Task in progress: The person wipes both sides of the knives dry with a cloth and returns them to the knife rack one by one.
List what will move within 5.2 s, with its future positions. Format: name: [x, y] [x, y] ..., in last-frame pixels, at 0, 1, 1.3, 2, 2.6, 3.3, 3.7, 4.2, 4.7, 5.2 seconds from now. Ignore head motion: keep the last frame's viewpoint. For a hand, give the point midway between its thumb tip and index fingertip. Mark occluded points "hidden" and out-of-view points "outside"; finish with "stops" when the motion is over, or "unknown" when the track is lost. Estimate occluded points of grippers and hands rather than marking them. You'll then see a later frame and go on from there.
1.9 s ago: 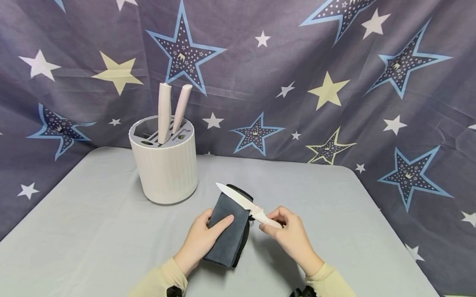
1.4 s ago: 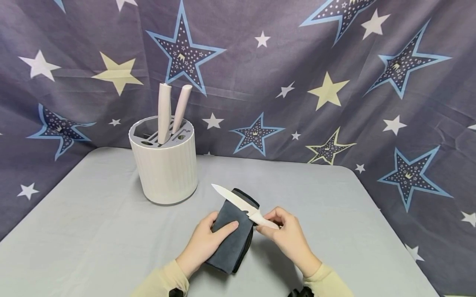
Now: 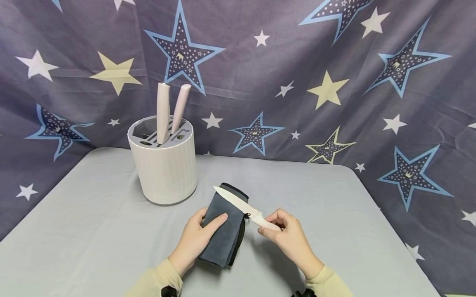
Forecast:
folded dark gray cloth: [225, 226] [208, 219] [202, 217] [214, 225] [225, 229] [230, 229] [230, 226] [229, 223] [230, 224] [233, 224]
left hand: [219, 213] [201, 208] [197, 204] [208, 211] [220, 215] [223, 218] [224, 214] [223, 212] [224, 213] [227, 214]
right hand: [255, 227] [257, 230] [257, 231] [255, 230] [252, 228] [244, 225] [240, 222] [239, 219] [235, 216] [238, 212]

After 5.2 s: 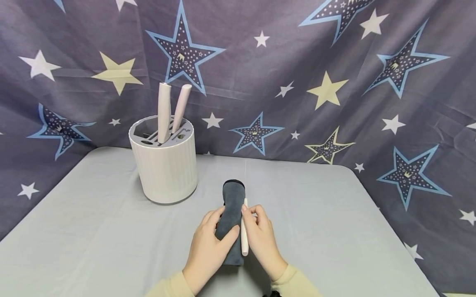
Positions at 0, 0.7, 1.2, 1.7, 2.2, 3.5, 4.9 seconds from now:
small pale pink knife: [246, 202] [254, 195] [258, 193] [253, 197] [247, 203] stops
folded dark gray cloth: [233, 223] [239, 232] [243, 239] [238, 233] [233, 227] [229, 223] [232, 222]
left hand: [227, 213] [236, 223] [240, 229] [233, 223] [227, 217] [222, 214] [224, 212]
right hand: [238, 211] [247, 202] [251, 200] [247, 206] [240, 212] [250, 209] [240, 207]

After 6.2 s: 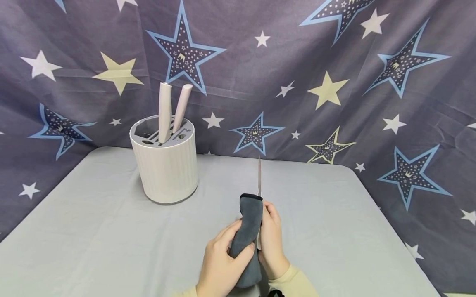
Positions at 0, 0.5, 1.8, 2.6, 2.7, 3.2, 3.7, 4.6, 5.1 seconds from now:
small pale pink knife: [260, 191] [268, 194] [250, 188] [265, 166] [259, 162] [231, 148] [201, 141] [186, 137] [186, 136]
folded dark gray cloth: [248, 239] [256, 249] [240, 233] [223, 221] stops
left hand: [244, 228] [252, 237] [235, 221] [215, 211] stops
right hand: [251, 199] [259, 194] [241, 203] [255, 176] [252, 172] [240, 159] [215, 145] [192, 138] [192, 134]

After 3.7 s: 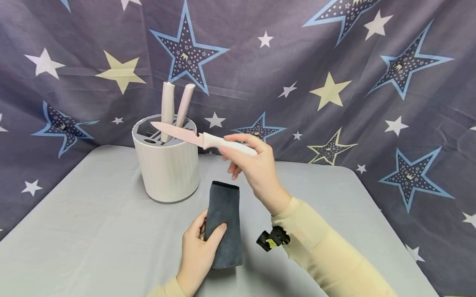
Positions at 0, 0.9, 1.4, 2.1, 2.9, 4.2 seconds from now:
small pale pink knife: [204, 140] [188, 137] [188, 135] [171, 121] [159, 129] [162, 133]
folded dark gray cloth: [225, 224] [223, 224] [223, 223] [223, 223] [223, 227] [230, 239]
right hand: [218, 144] [195, 138] [195, 133] [166, 104] [152, 122] [199, 136]

